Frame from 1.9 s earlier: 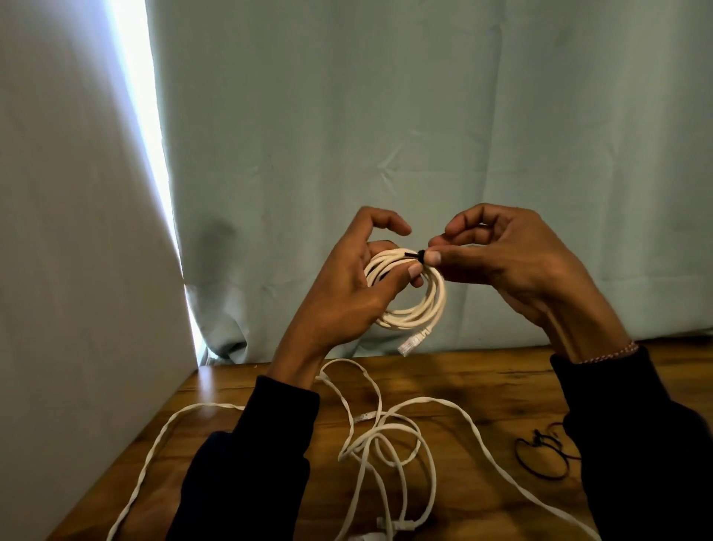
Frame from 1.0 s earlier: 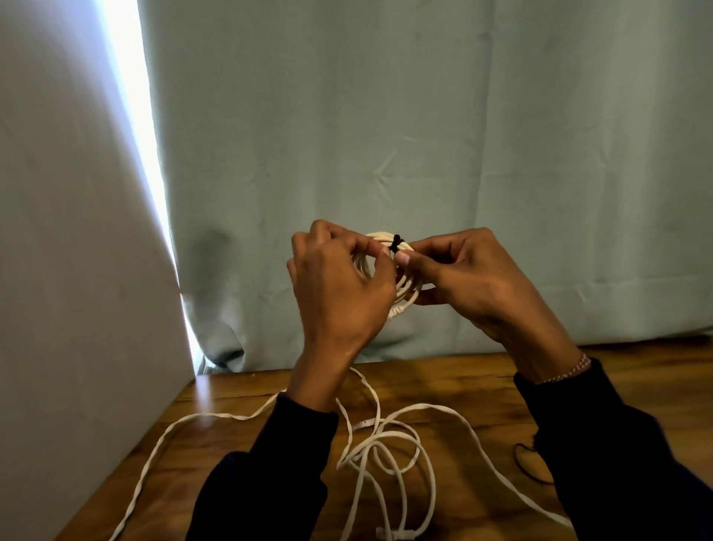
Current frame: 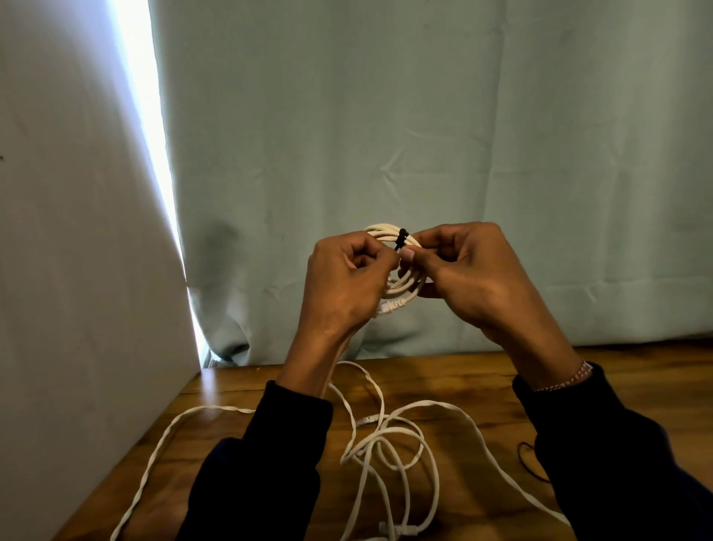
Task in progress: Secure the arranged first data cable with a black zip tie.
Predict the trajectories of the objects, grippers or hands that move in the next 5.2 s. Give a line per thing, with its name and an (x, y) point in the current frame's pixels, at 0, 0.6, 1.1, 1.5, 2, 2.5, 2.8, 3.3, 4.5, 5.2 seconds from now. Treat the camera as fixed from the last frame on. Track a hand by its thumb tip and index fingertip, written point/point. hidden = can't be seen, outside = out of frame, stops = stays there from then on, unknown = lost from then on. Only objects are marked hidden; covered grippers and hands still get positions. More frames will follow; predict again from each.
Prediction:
small coiled white data cable: (394, 265) (398, 269) (398, 266) (395, 262) (391, 270) (394, 275) (395, 291) (390, 282) (397, 283) (401, 288)
black zip tie: (401, 238) (397, 239) (400, 238) (400, 235) (395, 238) (395, 244) (393, 250) (400, 244) (413, 247) (421, 254)
left hand: (389, 249)/(393, 261) (390, 242)/(393, 258) (390, 239)/(397, 255) (386, 243)/(392, 247) (385, 240)/(388, 244) (384, 234)/(387, 241) (390, 247)/(386, 253) (393, 251)/(378, 232) (406, 254)/(398, 235) (413, 264)/(411, 240)
right hand: (406, 251)/(403, 243) (408, 255)/(396, 247) (410, 252)/(408, 236) (411, 249)/(409, 225) (406, 255)/(407, 225) (407, 252)/(399, 229) (402, 246)/(399, 242) (415, 238)/(403, 248) (420, 247)/(404, 259) (424, 261)/(421, 267)

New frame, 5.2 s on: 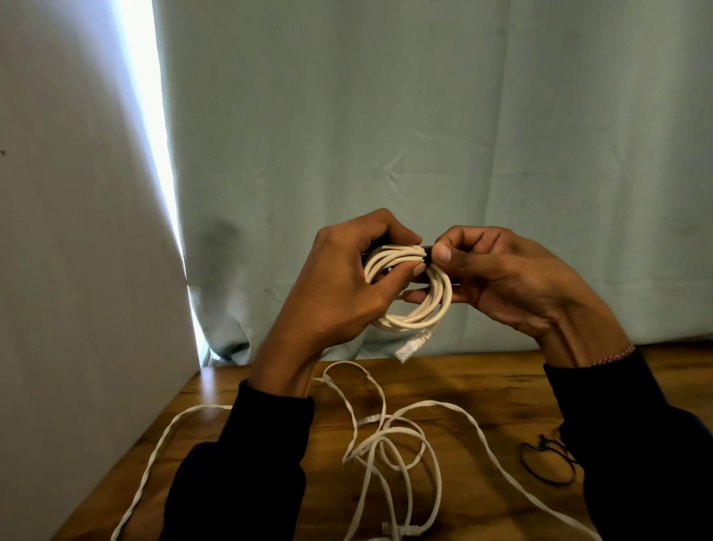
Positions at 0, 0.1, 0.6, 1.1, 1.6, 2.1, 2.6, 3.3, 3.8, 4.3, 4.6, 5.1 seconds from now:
small coiled white data cable: (408, 289) (405, 287) (401, 281) (401, 289) (409, 273) (415, 268) (408, 271) (394, 267) (395, 269) (395, 273) (390, 257) (391, 255)
black zip tie: (428, 254) (424, 252) (419, 246) (418, 258) (423, 244) (420, 238) (410, 243) (395, 239) (403, 244) (399, 245) (394, 237) (399, 236)
left hand: (420, 264)/(417, 240) (417, 261)/(414, 239) (410, 252)/(404, 231) (411, 263)/(409, 243) (412, 242)/(393, 213) (411, 243)/(402, 235) (401, 233)/(397, 240) (385, 243)/(394, 255) (388, 246)/(401, 258) (391, 240)/(391, 255) (386, 239)/(386, 256) (384, 242)/(397, 243)
right hand: (431, 261)/(428, 268) (429, 260)/(425, 266) (433, 245)/(414, 255) (427, 258)/(416, 266) (432, 253)/(432, 222) (421, 256)/(433, 213) (408, 259)/(428, 207) (401, 244)/(417, 212) (408, 250)/(407, 261) (404, 253)/(405, 255) (402, 246)/(399, 247) (409, 241)/(401, 247)

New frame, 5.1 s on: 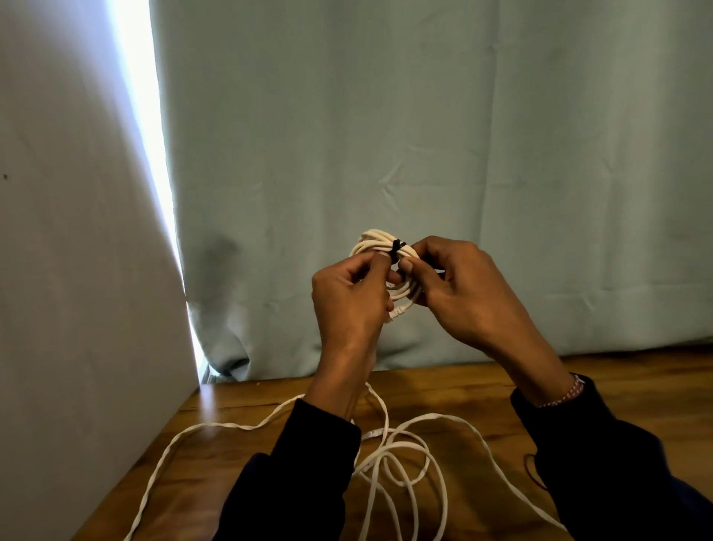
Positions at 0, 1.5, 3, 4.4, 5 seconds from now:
small coiled white data cable: (389, 268) (405, 282) (375, 272) (396, 276) (385, 294)
black zip tie: (397, 249) (412, 254) (389, 249) (424, 280) (405, 315)
left hand: (382, 255)/(395, 256) (390, 274)/(357, 265) (364, 260)/(375, 274) (350, 277)/(374, 291) (370, 287)/(372, 279)
right hand: (406, 254)/(399, 260) (426, 262)/(413, 270) (394, 272)/(397, 277) (410, 285)/(410, 268) (408, 292)/(406, 289)

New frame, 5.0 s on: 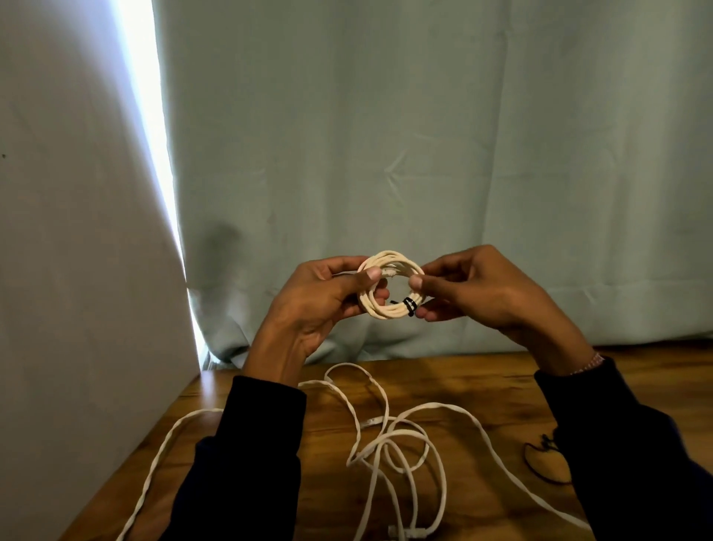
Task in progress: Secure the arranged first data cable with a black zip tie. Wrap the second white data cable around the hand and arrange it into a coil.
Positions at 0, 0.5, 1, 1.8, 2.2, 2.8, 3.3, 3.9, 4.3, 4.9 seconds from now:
small coiled white data cable: (391, 284) (440, 293) (491, 355) (496, 395) stops
black zip tie: (410, 306) (447, 317) (492, 373) (502, 408) stops
long twisted white data cable: (443, 406) (443, 406) (443, 406) (441, 332) (397, 235) (350, 217) (382, 191) (367, 289) (366, 268) (346, 292)
left hand: (375, 277)/(377, 269) (415, 310)/(415, 302) (458, 362)/(448, 345) (445, 327)/(442, 336) (375, 261)/(388, 281) (336, 232)/(360, 244) (380, 254)/(399, 268) (385, 237)/(405, 292) (363, 217)/(446, 290) (354, 228)/(383, 218)
right hand: (413, 283)/(411, 279) (461, 284)/(459, 288) (504, 347)/(511, 365) (426, 338)/(427, 343) (404, 227)/(404, 231) (378, 247)/(358, 193) (414, 197)/(423, 174) (390, 249)/(379, 232) (394, 242)/(391, 230) (362, 340)/(357, 342)

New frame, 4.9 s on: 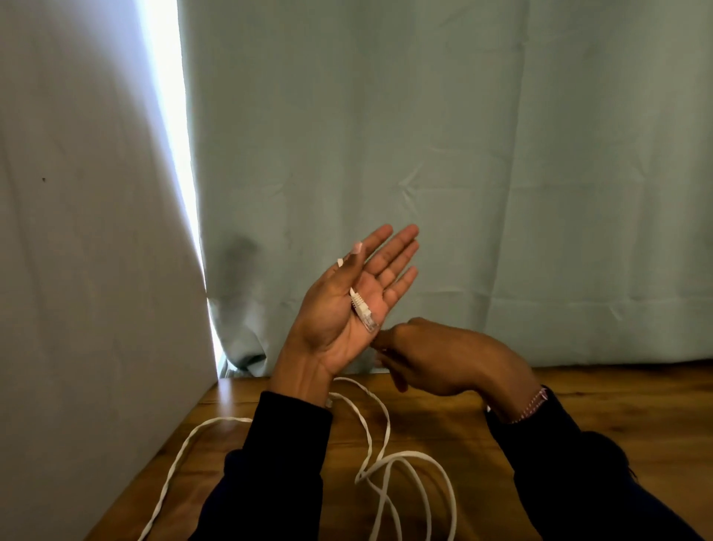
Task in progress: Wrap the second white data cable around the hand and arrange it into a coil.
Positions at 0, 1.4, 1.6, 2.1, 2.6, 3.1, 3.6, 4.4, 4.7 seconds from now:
long twisted white data cable: (360, 305) (410, 264) (399, 269) (343, 280) (356, 336) (367, 317) (406, 327) (373, 277) (380, 330)
left hand: (367, 244)/(396, 233) (436, 265)/(432, 324) (430, 250)/(449, 304) (318, 230)/(340, 298) (323, 270)/(324, 293) (357, 262)/(391, 277) (362, 246)/(487, 296) (397, 235)/(374, 299) (389, 262)/(357, 294)
right hand: (375, 355)/(371, 356) (432, 236)/(414, 212) (429, 280)/(404, 249) (399, 353)/(386, 349) (390, 375)/(377, 367) (408, 324)/(381, 290) (426, 277)/(446, 253) (407, 316)/(367, 283) (400, 357)/(394, 354)

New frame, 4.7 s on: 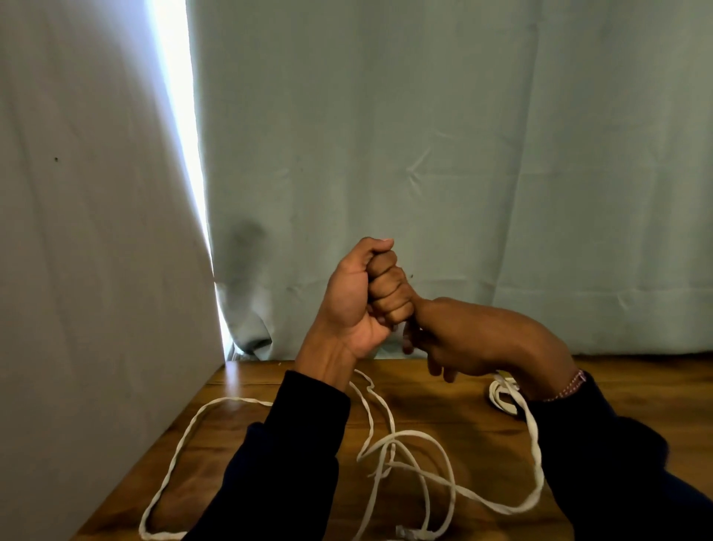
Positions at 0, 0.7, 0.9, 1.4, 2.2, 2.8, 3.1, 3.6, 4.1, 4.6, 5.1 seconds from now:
long twisted white data cable: (384, 312) (372, 286) (396, 296) (420, 290) (376, 268) (376, 293) (385, 296) (413, 289) (403, 283) (383, 279) (380, 292)
left hand: (394, 245)/(362, 276) (356, 239)/(376, 280) (389, 250)/(410, 267) (417, 235)/(432, 297) (375, 230)/(383, 272) (338, 226)/(375, 265) (359, 229)/(401, 243) (417, 230)/(413, 294) (417, 242)/(408, 281) (387, 234)/(383, 269) (352, 233)/(367, 266)
right hand: (403, 340)/(398, 337) (416, 315)/(401, 293) (425, 275)/(411, 261) (436, 237)/(428, 224) (422, 351)/(401, 341) (413, 358)/(391, 348) (420, 289)/(399, 256) (431, 246)/(438, 231) (430, 289)/(399, 224) (412, 333)/(412, 353) (406, 369)/(413, 376)

